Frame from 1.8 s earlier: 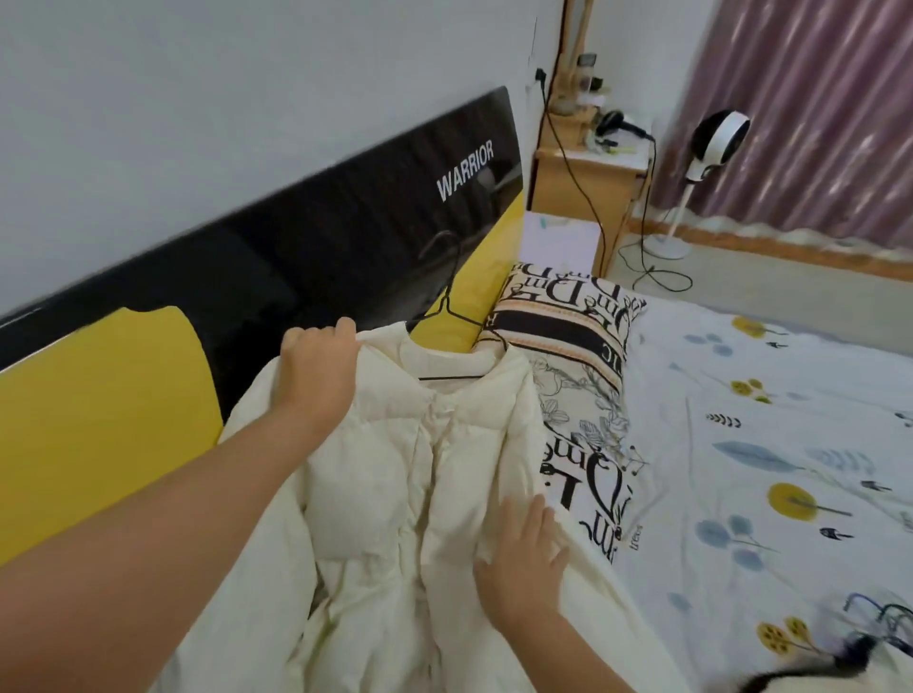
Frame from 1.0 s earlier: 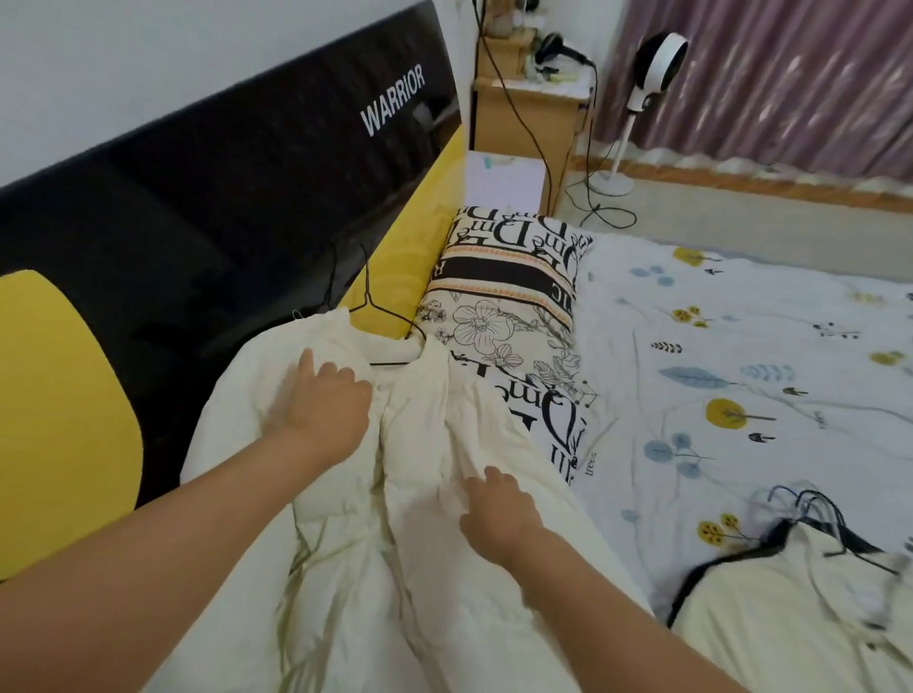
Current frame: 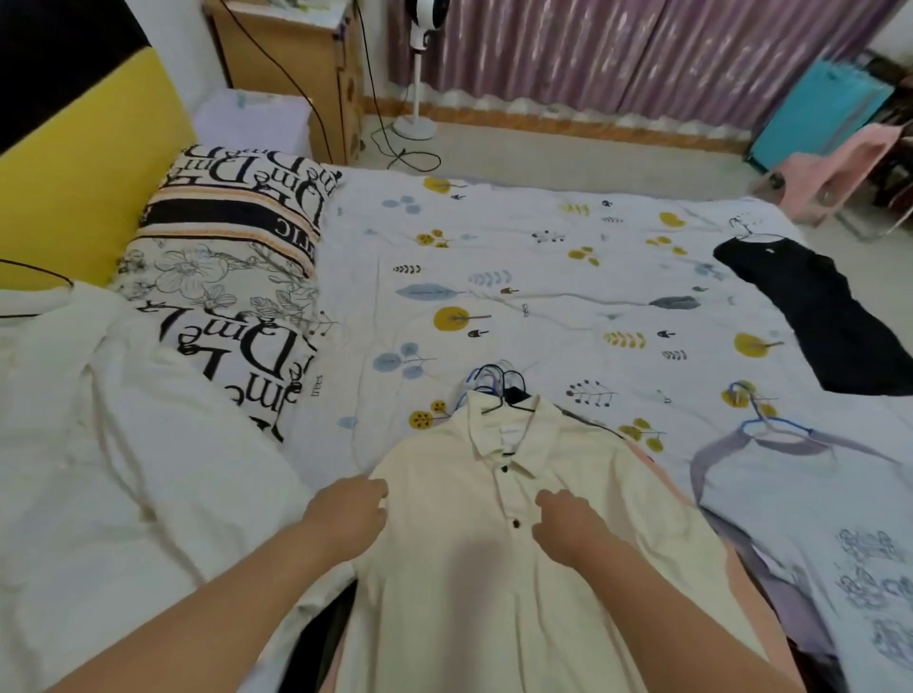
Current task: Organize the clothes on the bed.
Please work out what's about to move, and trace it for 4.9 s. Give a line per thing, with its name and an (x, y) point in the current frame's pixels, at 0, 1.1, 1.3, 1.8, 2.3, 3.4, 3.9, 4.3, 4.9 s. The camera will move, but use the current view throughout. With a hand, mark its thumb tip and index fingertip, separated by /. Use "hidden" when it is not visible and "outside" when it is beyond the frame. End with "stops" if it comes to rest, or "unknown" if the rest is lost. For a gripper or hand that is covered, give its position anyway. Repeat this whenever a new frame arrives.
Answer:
cream polo shirt on hanger: (521, 607) (531, 556) (549, 582) outside hidden outside outside outside outside
left hand: (386, 497)/(383, 493) (457, 436)/(443, 442) (456, 436)/(444, 452) (517, 565)/(481, 615) outside outside outside outside (848, 410)/(861, 422)
right hand: (541, 521)/(540, 506) (592, 520)/(613, 473) (627, 477)/(651, 446) outside unknown

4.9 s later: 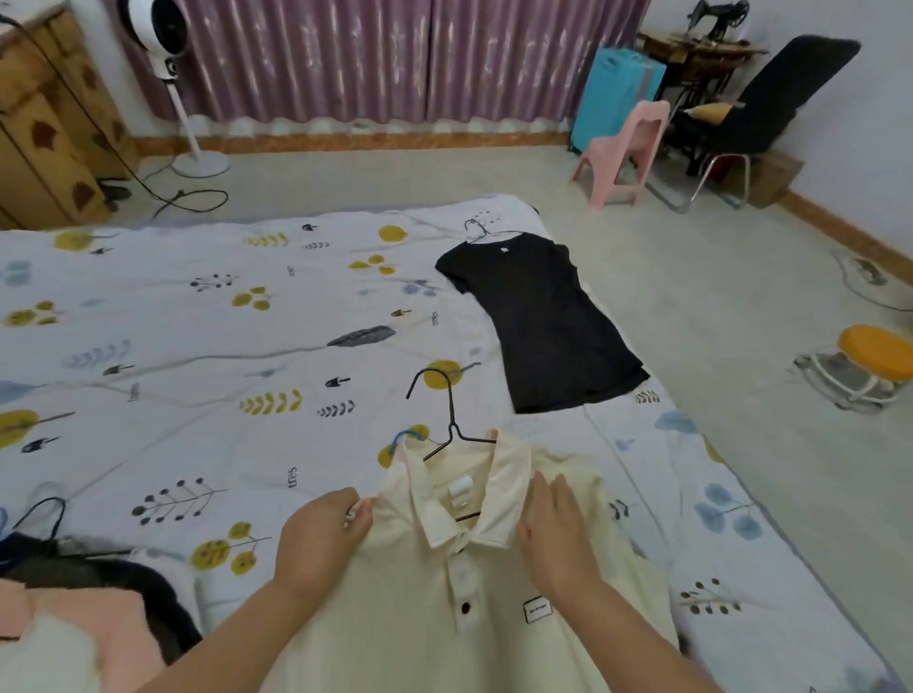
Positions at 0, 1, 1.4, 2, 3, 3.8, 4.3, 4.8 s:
cream lace-up knit top on hanger: (43, 660) (43, 660) (43, 660) (43, 660) (43, 660) outside outside hidden
left hand: (365, 497)/(343, 527) (367, 567)/(366, 555) (332, 670)/(329, 642) outside outside outside unknown
right hand: (524, 513)/(538, 467) (472, 547)/(472, 532) (471, 649)/(466, 615) outside outside outside outside unknown

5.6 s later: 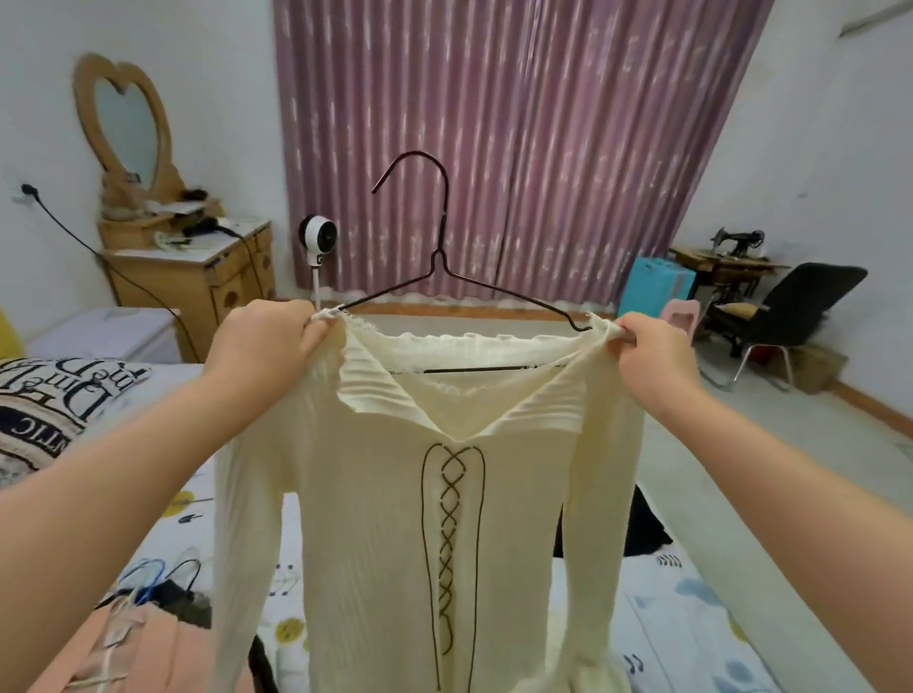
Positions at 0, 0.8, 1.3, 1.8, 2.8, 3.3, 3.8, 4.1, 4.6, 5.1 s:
cream lace-up knit top on hanger: (449, 529) (427, 483) stops
peach blazer on hanger: (135, 654) (135, 654) (135, 654) (135, 654) (135, 654) (135, 654) outside outside outside hidden
left hand: (325, 304)/(298, 335) (365, 432)/(357, 436) (418, 479)/(403, 464) (408, 523)/(403, 507) outside outside outside outside outside outside
right hand: (634, 337)/(608, 339) (507, 426)/(500, 426) (431, 482)/(442, 462) (428, 520)/(433, 502) outside outside (176, 669)/(201, 640) outside outside outside

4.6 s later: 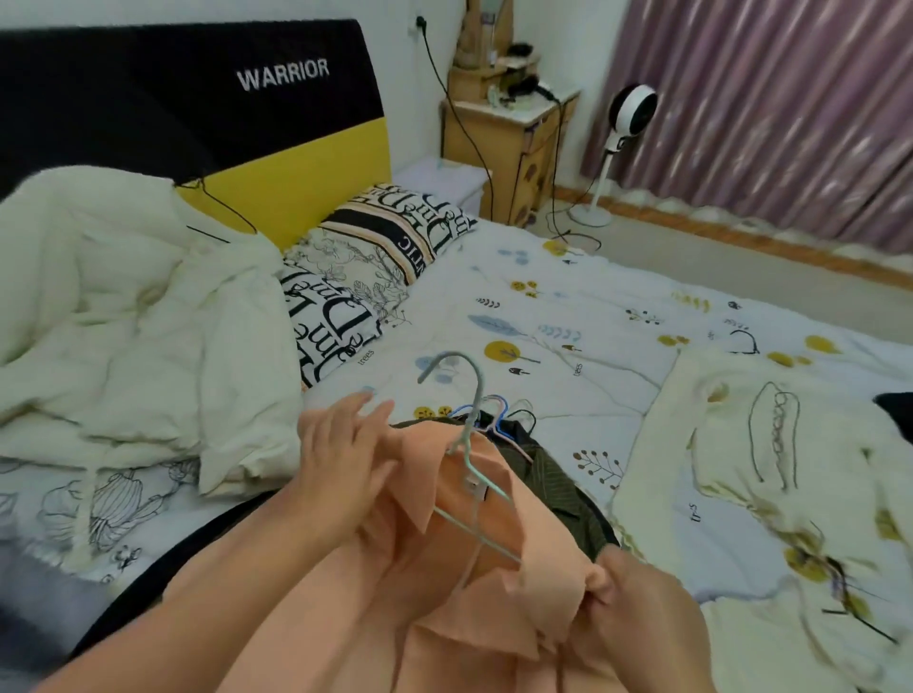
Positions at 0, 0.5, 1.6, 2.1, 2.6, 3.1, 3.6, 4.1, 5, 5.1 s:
peach blazer on hanger: (435, 607) hidden outside outside (564, 147) (465, 297) (464, 325) stops
dark green striped shirt on hanger: (564, 500) (564, 500) (564, 500) (564, 500) (564, 500) (564, 500) (564, 500) (564, 500) (466, 572) (464, 568)
left hand: (389, 464)/(384, 413) (14, 330)/outside outside outside (520, 14)/(507, 37) (383, 251)/(379, 261) (386, 298)/(386, 285) (429, 408)/(437, 412) (424, 414)/(432, 416) (404, 404)/(422, 407)
right hand: (584, 557)/(609, 584) (581, 598)/(642, 643) (282, 122)/(404, 80) (366, 201)/(454, 166) (549, 238)/(546, 233) (445, 326)/(465, 328) (439, 360)/(457, 348) (509, 415)/(529, 399) (503, 528)/(510, 484) (501, 526)/(506, 481)

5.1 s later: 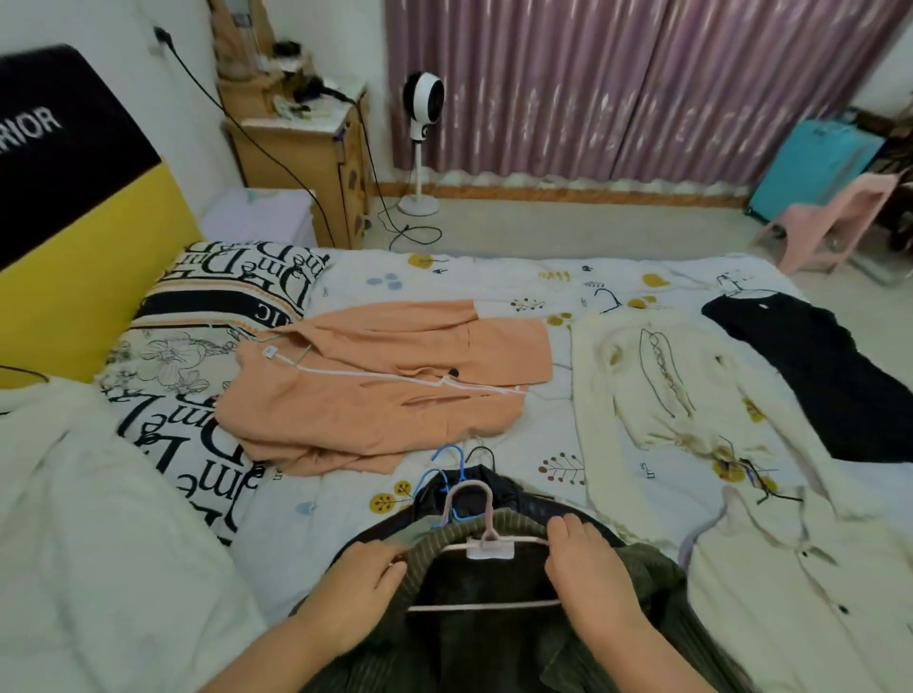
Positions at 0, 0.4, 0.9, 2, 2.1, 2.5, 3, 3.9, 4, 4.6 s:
dark green striped shirt on hanger: (492, 636) outside hidden hidden hidden hidden hidden outside outside outside
left hand: (411, 553)/(428, 540) outside unknown
right hand: (568, 625)/(555, 579) outside unknown

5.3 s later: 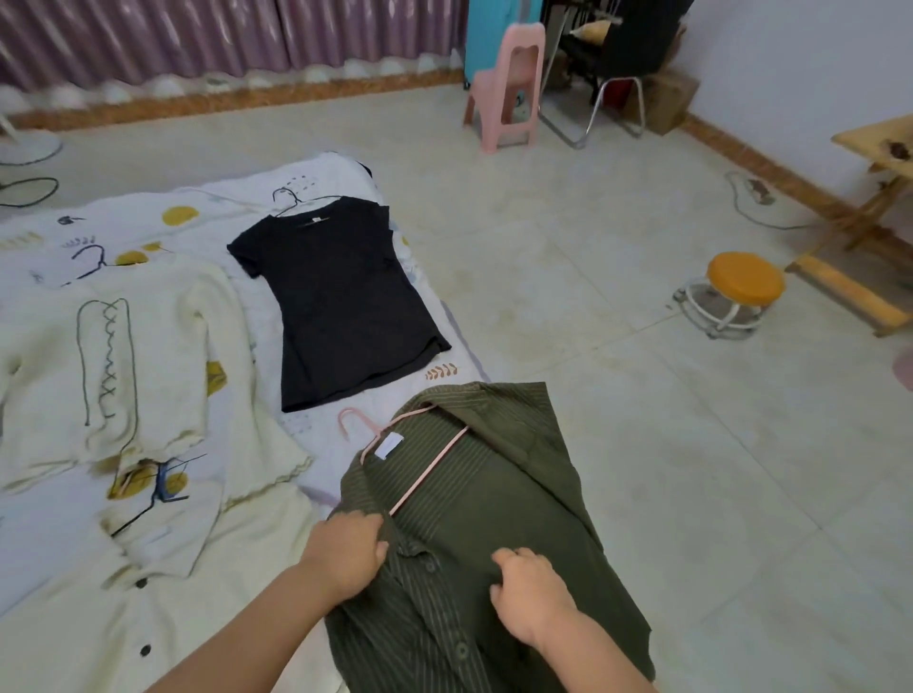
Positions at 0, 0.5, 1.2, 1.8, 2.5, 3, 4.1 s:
left hand: (386, 531)/(380, 528) outside unknown
right hand: (495, 578)/(493, 550) outside outside outside outside outside unknown

